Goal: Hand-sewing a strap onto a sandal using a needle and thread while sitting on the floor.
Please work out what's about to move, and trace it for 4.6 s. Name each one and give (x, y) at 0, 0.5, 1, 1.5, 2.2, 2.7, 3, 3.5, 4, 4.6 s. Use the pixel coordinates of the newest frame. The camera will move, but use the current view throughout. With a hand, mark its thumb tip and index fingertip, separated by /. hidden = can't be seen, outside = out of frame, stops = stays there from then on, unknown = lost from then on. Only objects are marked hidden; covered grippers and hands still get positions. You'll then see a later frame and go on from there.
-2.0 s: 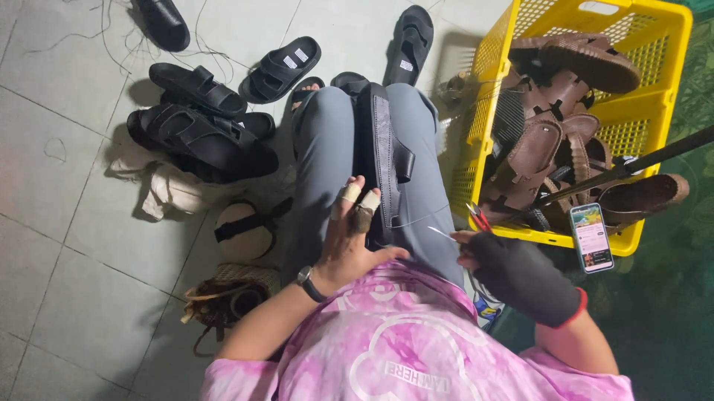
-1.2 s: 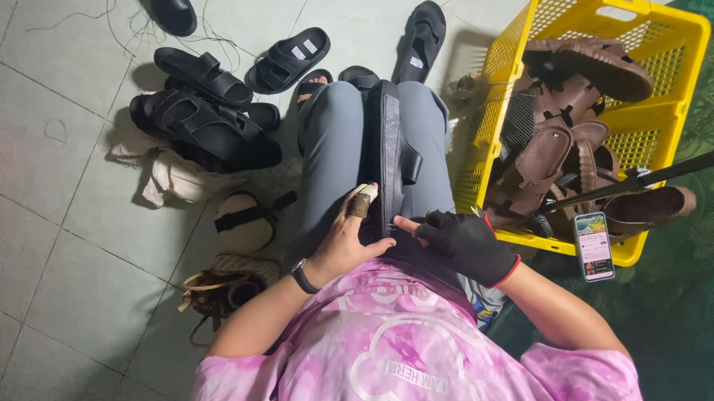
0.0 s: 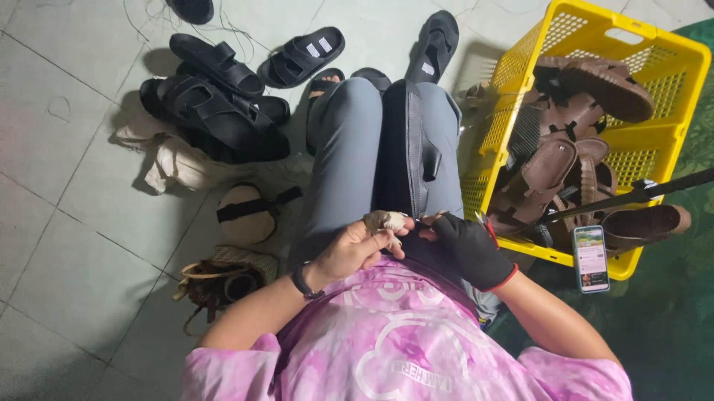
black strap sandal: (415, 156) (415, 156) (415, 156) (415, 156) (415, 156) (396, 178) (399, 180) (405, 177) stops
sewing needle (awl): (417, 222) (411, 226) (425, 236) (429, 249) (427, 249) (425, 249) (424, 250) (416, 263) (406, 237) (404, 238)
thin sewing thread: (428, 212) (395, 220) (408, 227) (449, 223) hidden hidden hidden (380, 223) hidden hidden
left hand: (392, 229)/(403, 225) (395, 226)/(391, 212) (395, 241)/(389, 219) (418, 241)/(407, 232) (431, 261)/(415, 245) (399, 262)/(394, 207) (379, 257)/(362, 239) (372, 172)/(384, 188) (398, 247)/(381, 193) (403, 257)/(388, 205)
right hand: (425, 237)/(425, 224) (440, 248)/(420, 221) (428, 252)/(426, 227) (425, 256)/(424, 257) (420, 256)/(414, 247) (517, 95)/(530, 89) (435, 261)/(421, 215) (423, 271)/(407, 259) (427, 257)/(410, 227) (426, 255)/(416, 238)

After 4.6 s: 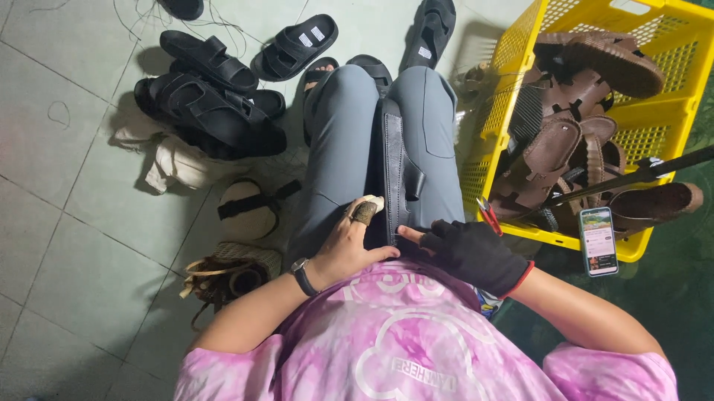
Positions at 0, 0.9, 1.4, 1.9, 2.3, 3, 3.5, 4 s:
black strap sandal: (395, 173) (398, 170) (391, 168) (391, 168) (396, 173) (418, 166) stops
sewing needle (awl): (399, 236) (404, 234) (399, 225) (417, 235) (402, 235) (409, 227) (397, 227) (417, 250)
left hand: (399, 255)/(382, 202) (392, 251)/(380, 222) (393, 231)/(381, 228) (388, 237)/(377, 196) (404, 254)/(389, 195) (395, 252)/(390, 245) (388, 241)/(382, 231) (369, 250)/(375, 237)
right hand: (422, 254)/(412, 236) (416, 258)/(406, 227) (424, 251)/(409, 221) (443, 252)/(421, 224) (422, 248)/(406, 227) (420, 253)/(428, 230) (413, 252)/(408, 220) (444, 265)/(430, 259)

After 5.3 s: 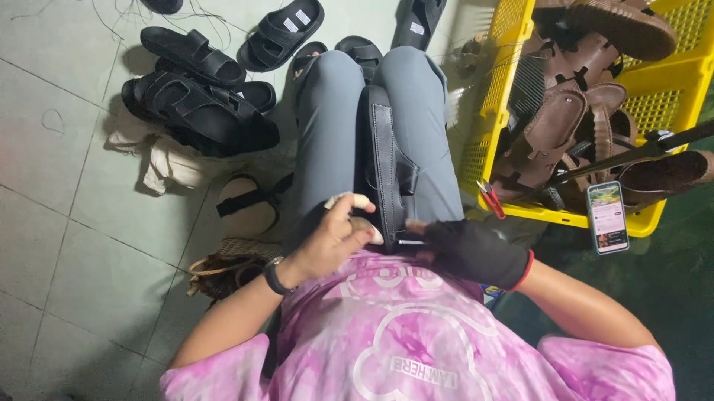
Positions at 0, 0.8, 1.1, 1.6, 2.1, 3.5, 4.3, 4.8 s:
sewing needle (awl): (411, 242) (419, 236) (401, 229) (398, 222) (399, 223) (401, 225) (411, 233) (410, 235)
thin sewing thread: hidden (371, 207) (367, 211) hidden hidden (388, 225) (403, 231) (402, 233)
left hand: (376, 233)/(366, 238) (341, 132)/(365, 157) (350, 186)/(338, 158) (398, 245)/(378, 191) (400, 245)/(380, 196) (383, 225)/(381, 208) (397, 247)/(378, 248) (392, 244)/(377, 257)
right hand: (425, 256)/(412, 225) (411, 245)/(403, 243) (423, 251)/(403, 217) (419, 250)/(408, 225) (427, 238)/(405, 216) (436, 246)/(426, 223) (430, 247)/(432, 241) (430, 253)/(436, 248)

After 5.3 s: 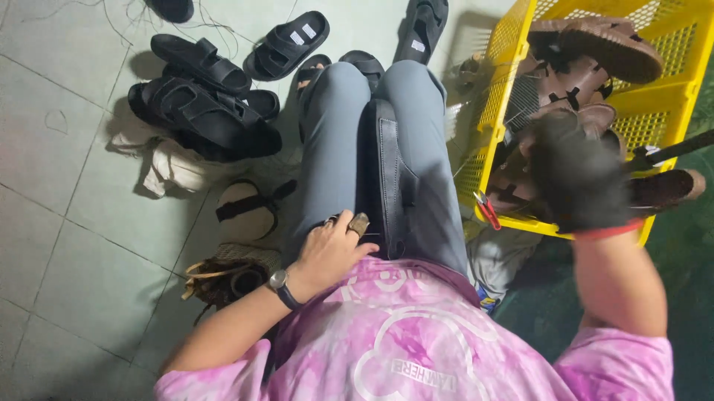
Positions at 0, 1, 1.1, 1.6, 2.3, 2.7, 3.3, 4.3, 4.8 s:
sewing needle (awl): (407, 235) (405, 232) (399, 229) (397, 228) (406, 225) (400, 226) (406, 230) (406, 242) (423, 235)
thin sewing thread: (374, 234) (365, 219) hidden hidden hidden (390, 227) (397, 231) (379, 211) (369, 199)
left hand: (378, 247)/(360, 229) (337, 187)/(324, 174) (382, 232)/(368, 188) (399, 249)/(381, 191) (385, 242)/(384, 241) (380, 227)/(379, 219) (382, 242)/(370, 256) (362, 209)/(378, 197) (339, 126)/(359, 142)
right hand: (548, 144)/(528, 133) (425, 250)/(408, 223) (420, 250)/(400, 219) (416, 245)/(406, 223) (403, 250)/(412, 222) (435, 246)/(420, 220) (425, 246)/(416, 235) (417, 266)/(409, 233) (415, 252)/(407, 239)

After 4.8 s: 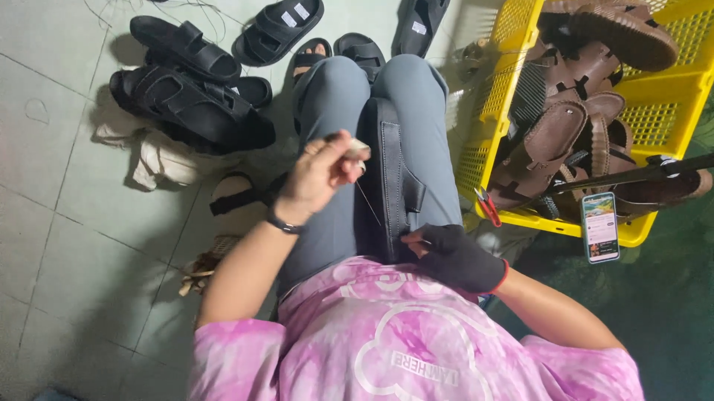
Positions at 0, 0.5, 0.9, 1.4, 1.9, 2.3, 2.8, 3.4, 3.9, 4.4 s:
sewing needle (awl): (423, 241) (394, 228) (394, 230) (386, 229) (393, 226) (412, 241) (405, 234) (402, 240) (400, 245) (420, 239)
thin sewing thread: (369, 205) hidden hidden hidden (392, 232) (414, 227) (397, 232) (402, 201) (406, 177) (396, 192)
left hand: (338, 131)/(359, 146) (397, 253)/(373, 194) (397, 257)/(375, 199) (396, 254)/(373, 215) (386, 239)/(382, 216) (374, 254)/(380, 231) (390, 242)/(377, 254) (378, 255)/(366, 258) (374, 247)/(357, 240) (335, 121)/(366, 139)
right hand: (415, 257)/(407, 244) (417, 245)/(397, 219) (417, 244)/(397, 222) (403, 278)/(404, 226) (416, 252)/(404, 222) (456, 254)/(421, 235) (424, 251)/(415, 235) (578, 119)/(590, 110) (413, 267)/(410, 246) (407, 256)/(401, 235)

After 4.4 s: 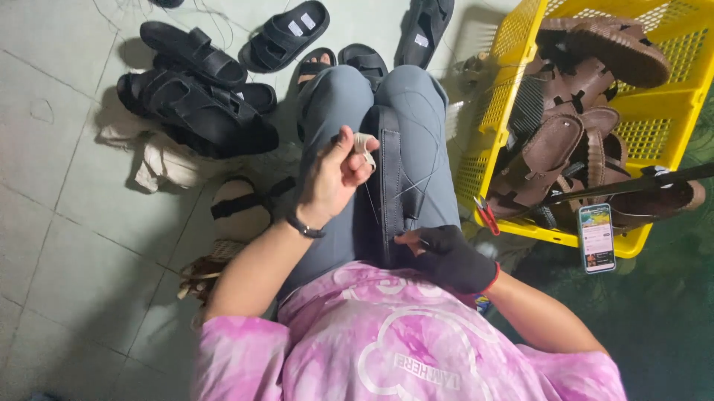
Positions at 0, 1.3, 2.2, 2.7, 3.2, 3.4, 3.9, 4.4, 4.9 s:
black strap sandal: (393, 185) (390, 181) (387, 171) (387, 171) (387, 171) (378, 174) (384, 177) (387, 180) (389, 185)
sewing needle (awl): (422, 241) (397, 226) (394, 221) (401, 244) (396, 241) (394, 240) (389, 237) hidden hidden
thin sewing thread: (399, 194) (416, 181) (416, 183) (396, 236) (410, 220) (402, 226) (382, 238) (381, 229) (379, 219)
left hand: (340, 122)/(370, 141) (397, 252)/(378, 203) (385, 232)/(381, 213) (389, 243)/(386, 235) (379, 243)/(370, 250) (368, 242)/(361, 245) (378, 247)/(365, 250) (376, 242)/(349, 234) (352, 169)/(371, 195)
right hand: (409, 258)/(403, 236) (424, 241)/(416, 233) (419, 247)/(404, 218) (434, 262)/(413, 242) (457, 222)/(450, 210) (488, 178)/(487, 155) (414, 245)/(420, 235) (465, 188)/(452, 152) (426, 259)/(410, 243)

